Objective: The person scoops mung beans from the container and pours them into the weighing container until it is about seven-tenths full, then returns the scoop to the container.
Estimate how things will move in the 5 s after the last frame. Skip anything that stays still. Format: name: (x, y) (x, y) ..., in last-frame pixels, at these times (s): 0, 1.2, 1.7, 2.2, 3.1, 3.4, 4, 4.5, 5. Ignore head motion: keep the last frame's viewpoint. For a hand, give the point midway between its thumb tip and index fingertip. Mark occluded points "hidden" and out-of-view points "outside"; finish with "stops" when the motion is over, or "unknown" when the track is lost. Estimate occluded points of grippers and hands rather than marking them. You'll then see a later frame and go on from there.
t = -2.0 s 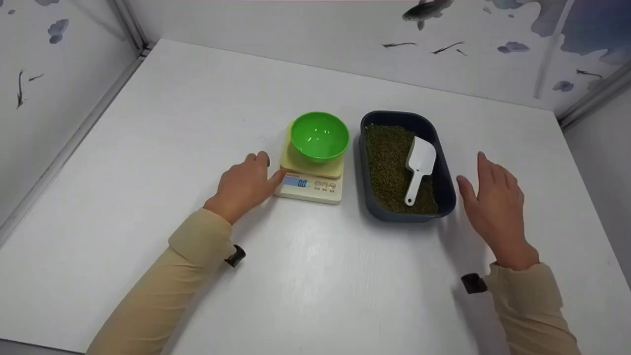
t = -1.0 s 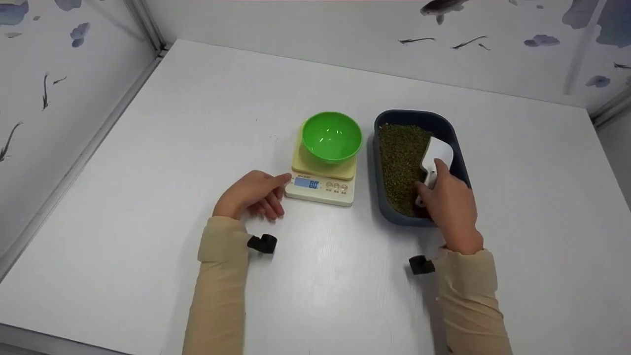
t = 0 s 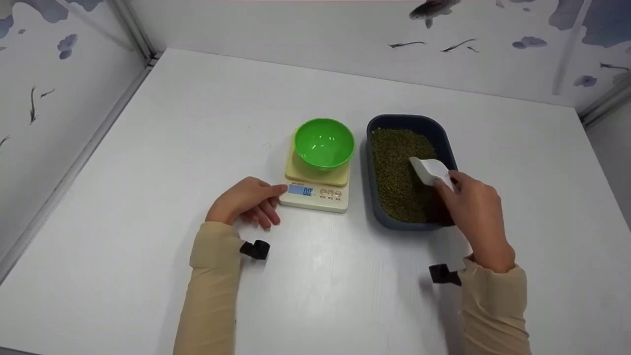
white plastic scoop: (432, 173) (420, 180) (431, 182) (425, 181) (407, 176) (398, 170) stops
right hand: (444, 183) (444, 189) (451, 193) (444, 194) (421, 195) (408, 194) stops

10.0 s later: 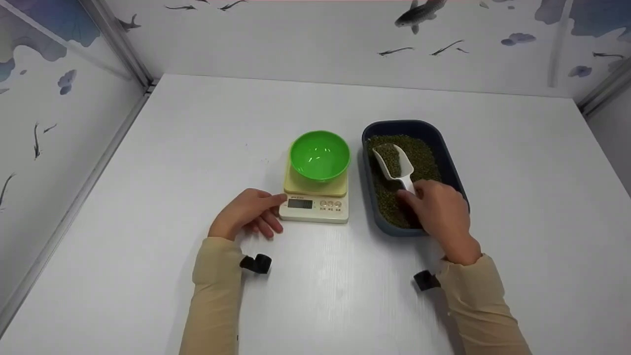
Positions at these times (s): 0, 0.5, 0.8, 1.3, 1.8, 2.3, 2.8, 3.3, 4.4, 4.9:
white plastic scoop: (396, 166) (397, 164) (397, 164) (398, 162) (399, 161) (400, 160) (400, 160) (394, 160) (389, 143) (378, 130)
right hand: (412, 201) (411, 201) (410, 202) (409, 201) (411, 201) (412, 201) (412, 202) (411, 199) (404, 171) (390, 156)

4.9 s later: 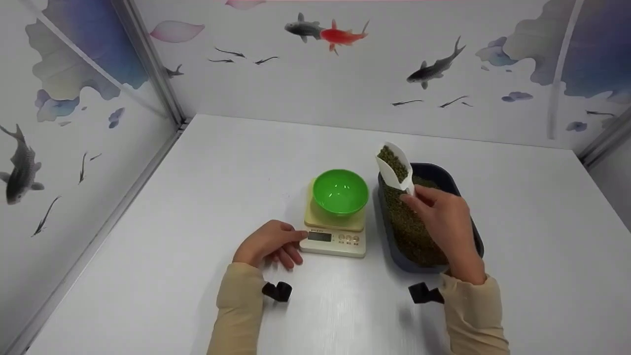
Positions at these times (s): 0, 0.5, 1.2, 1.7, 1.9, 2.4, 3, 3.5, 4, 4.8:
white plastic scoop: (396, 171) (384, 168) (371, 176) (369, 176) (368, 177) (369, 180) (369, 184) stops
right hand: (408, 194) (401, 190) (394, 195) stops

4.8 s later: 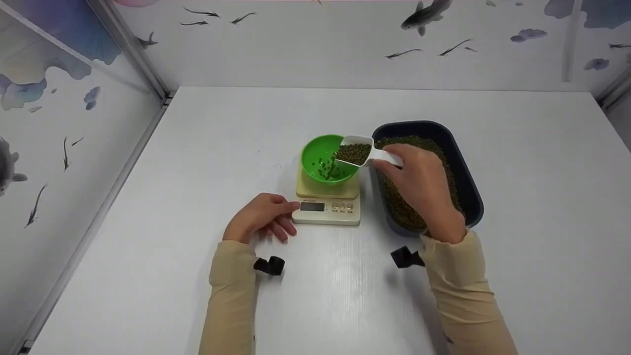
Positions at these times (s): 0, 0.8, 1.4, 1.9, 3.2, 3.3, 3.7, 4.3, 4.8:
white plastic scoop: (359, 152) (359, 152) (358, 151) (356, 150) (351, 152) (351, 152) (348, 151) stops
right hand: (383, 159) (381, 159) (380, 159) (378, 157) (369, 158) stops

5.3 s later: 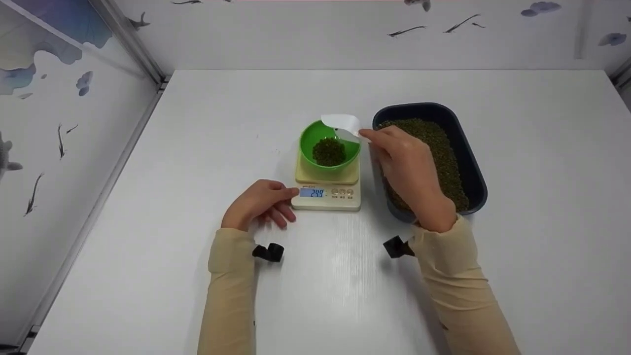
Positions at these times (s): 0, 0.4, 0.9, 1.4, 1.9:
white plastic scoop: (344, 128) (344, 125) (340, 125) (363, 124) (382, 134)
right hand: (371, 141) (372, 141) (371, 141) (386, 134) (403, 131)

